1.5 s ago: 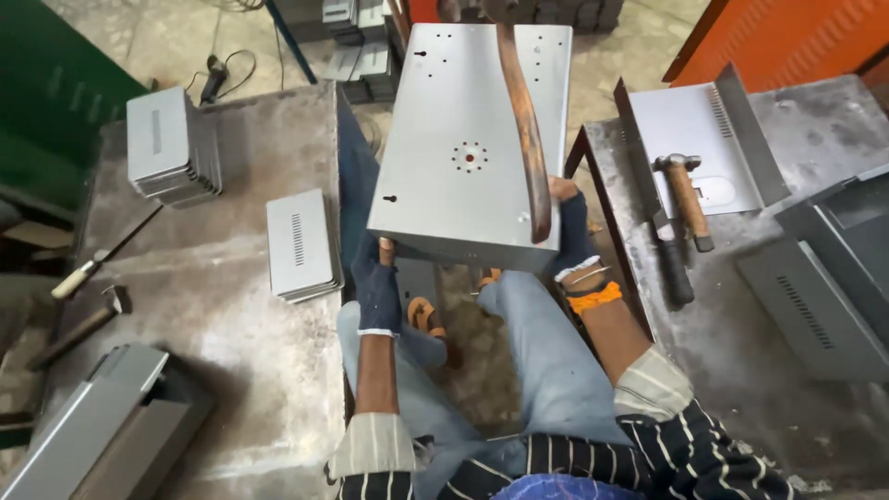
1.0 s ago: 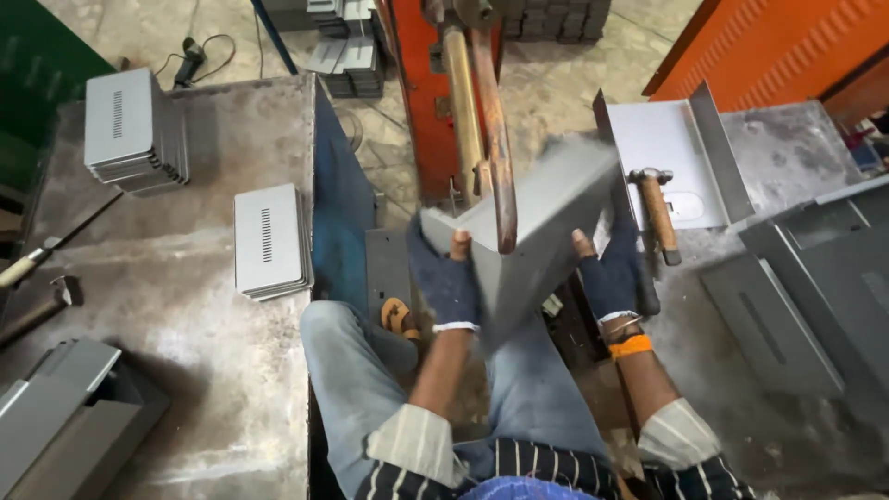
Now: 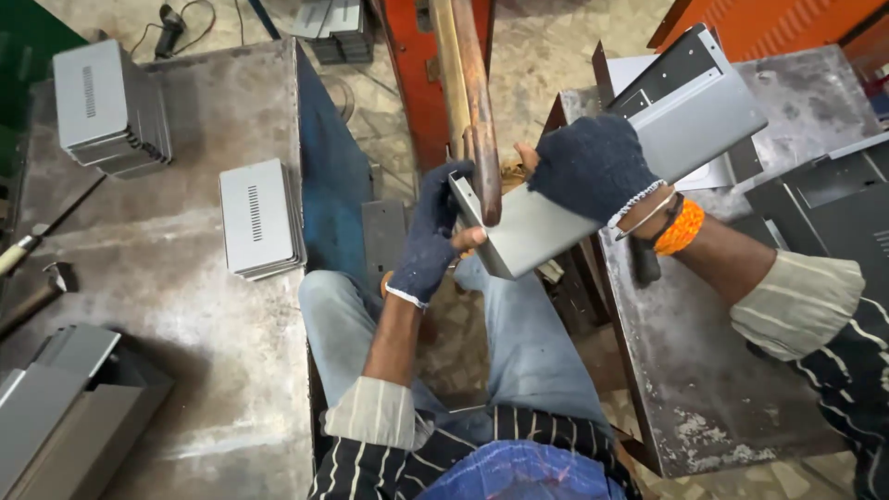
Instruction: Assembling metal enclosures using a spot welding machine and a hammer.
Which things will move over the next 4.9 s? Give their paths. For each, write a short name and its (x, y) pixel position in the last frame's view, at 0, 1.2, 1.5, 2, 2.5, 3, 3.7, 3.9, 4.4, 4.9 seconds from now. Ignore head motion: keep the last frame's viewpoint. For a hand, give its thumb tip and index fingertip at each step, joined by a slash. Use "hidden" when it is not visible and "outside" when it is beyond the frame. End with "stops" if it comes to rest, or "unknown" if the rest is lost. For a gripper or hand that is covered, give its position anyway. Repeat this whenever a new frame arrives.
grey sheet-metal enclosure with vented end: (611, 160) (599, 147) (602, 148) (605, 160) (559, 250) (523, 300) (358, 168) stops
left hand: (488, 236)/(464, 169) (479, 204)/(465, 144) (475, 193)/(467, 134) (423, 176)/(476, 151) (350, 235)/(396, 211) (398, 249)/(413, 278) (441, 155)/(427, 158) (437, 155)/(426, 156) stops
right hand: (521, 151)/(563, 171) (516, 134)/(549, 150) (515, 129)/(549, 149) (519, 154)/(549, 169) (511, 206)/(543, 229) (624, 237)/(581, 244) (487, 231)/(505, 166) (483, 234)/(505, 171) (486, 226)/(508, 165) (482, 224)/(501, 171)

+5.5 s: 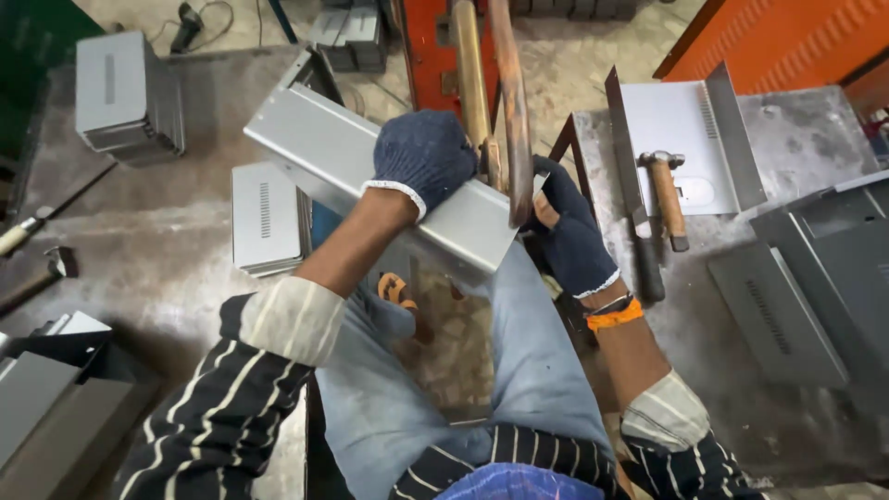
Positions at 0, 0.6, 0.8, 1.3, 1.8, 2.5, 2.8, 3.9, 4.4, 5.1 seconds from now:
grey sheet-metal enclosure with vented end: (389, 174) (391, 168) (388, 169) (390, 243) (580, 406) outside outside stops
flat file with black handle: (642, 229) (642, 229) (642, 229) (642, 229) (642, 229) (642, 229) (642, 229) (536, 264) (527, 257) (525, 317)
left hand: (467, 144)/(452, 144) (474, 148)/(460, 146) (469, 151)/(458, 150) (468, 211)/(447, 216) (706, 366)/(660, 395) (843, 430)/(830, 412) (729, 306)/(714, 318) (497, 143)/(520, 145) (491, 143)/(516, 139) (497, 182)/(520, 191)
right hand: (532, 192)/(528, 156) (540, 184)/(537, 156) (539, 194)/(535, 167) (539, 292)/(560, 200) (700, 269)/(656, 294) (758, 275)/(753, 277) (748, 279)/(764, 271) (558, 368)/(556, 324) (551, 345)/(537, 325) (548, 379)/(529, 389)

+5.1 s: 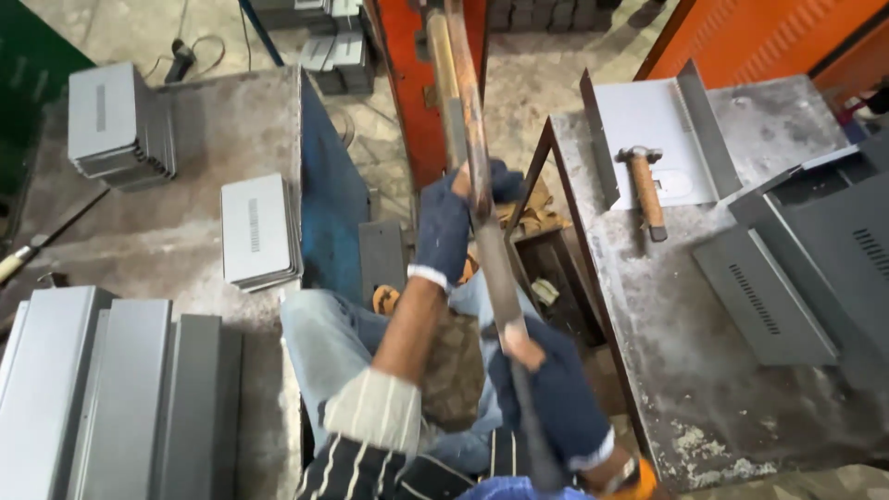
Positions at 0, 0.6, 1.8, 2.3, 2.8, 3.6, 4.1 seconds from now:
flat file with black handle: (500, 285) (499, 266) (644, 201) (595, 225) stops
grey folded sheet-metal enclosure body: (49, 389) (49, 389) (49, 389) (49, 389) (24, 381) outside hidden
left hand: (470, 161)/(493, 170) (482, 154)/(493, 149) (503, 264)/(514, 272) (425, 245)/(436, 242) (135, 336)/(51, 349) (215, 327)/(143, 278) (335, 279)/(322, 272)
right hand: (515, 331)/(500, 344) (510, 308)/(501, 342) (633, 238)/(634, 249) (519, 254)/(518, 235) (335, 348)/(332, 340) (271, 331)/(213, 269) (450, 219)/(550, 105)

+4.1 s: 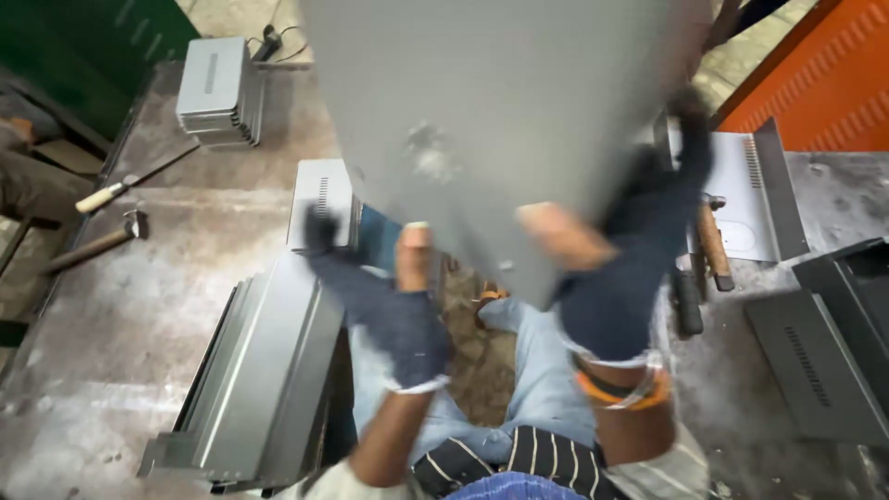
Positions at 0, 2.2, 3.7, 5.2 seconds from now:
grey folded sheet-metal enclosure body: hidden (594, 155) (647, 70) (640, 95)
small grey vented end panel: (322, 197) (441, 260) (509, 178) (517, 251)
left hand: (413, 245)/(396, 241) (438, 264)/(464, 273) (553, 263)/(499, 174) (476, 209)/(463, 192)
right hand: (565, 186)/(663, 109) (572, 274)/(570, 261) (605, 211)/(599, 198) (624, 238)/(619, 223)

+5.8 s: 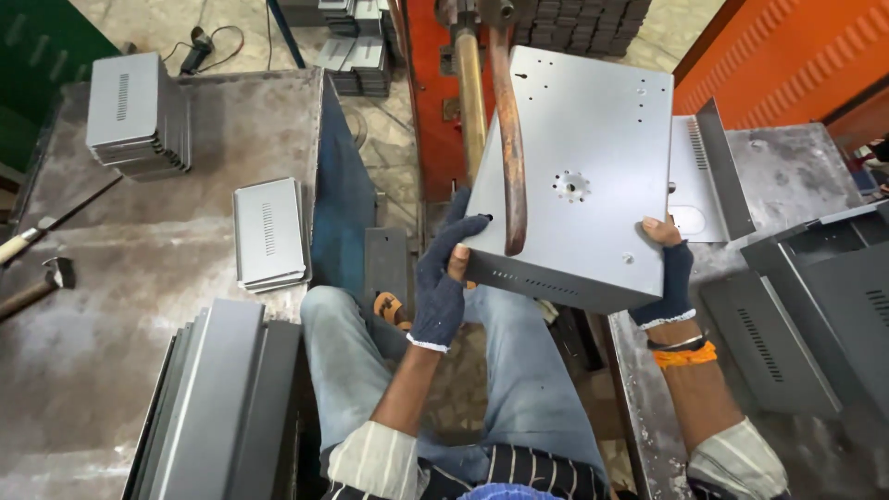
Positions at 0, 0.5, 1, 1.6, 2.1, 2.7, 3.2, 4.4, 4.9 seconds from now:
grey folded sheet-metal enclosure body: (576, 174) (573, 150) (575, 152) (580, 156) (552, 153) (509, 144) (456, 152) (551, 198) (565, 235)
small grey vented end panel: (556, 287) (556, 274) (569, 273) (581, 276) (541, 273) (496, 259) (443, 267) (499, 284) (473, 264)
left hand: (464, 246)/(480, 225) (461, 246)/(474, 227) (476, 253)/(483, 229) (496, 272)/(486, 234) (457, 261)/(446, 226) (405, 250)/(401, 227) (353, 252)/(367, 247) (475, 254)/(422, 237) (495, 229)/(463, 177)
right hand: (649, 226)/(636, 198) (647, 211)/(634, 182) (656, 202)/(623, 187) (660, 197)/(630, 189) (632, 202)/(604, 185) (568, 206)/(548, 192) (534, 201)/(519, 195) (599, 255)/(596, 238) (529, 188)/(546, 202)

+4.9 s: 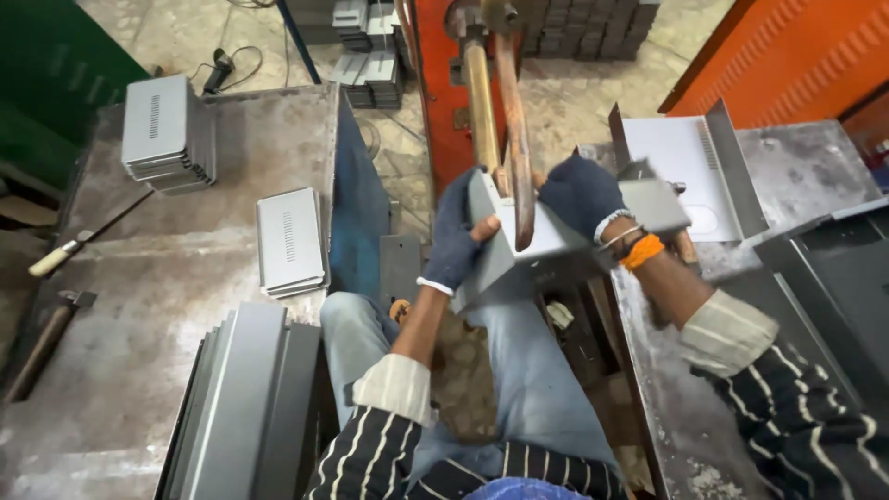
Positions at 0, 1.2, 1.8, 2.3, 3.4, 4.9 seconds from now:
grey folded sheet-metal enclosure body: (569, 229) (624, 192) (618, 194) (606, 182) (512, 298) (399, 191)
small grey vented end panel: (479, 257) (498, 254) (494, 254) (484, 235) (477, 299) (527, 224)
left hand: (500, 222)/(470, 172) (502, 252)/(486, 197) (507, 254)/(483, 201) (494, 224)/(474, 180) (402, 294)/(423, 279) (475, 186)/(458, 191)
right hand: (535, 183)/(552, 198) (544, 183)/(568, 199) (544, 187)/(569, 202) (534, 161)/(558, 175) (574, 237)/(586, 272) (504, 255)/(525, 199)

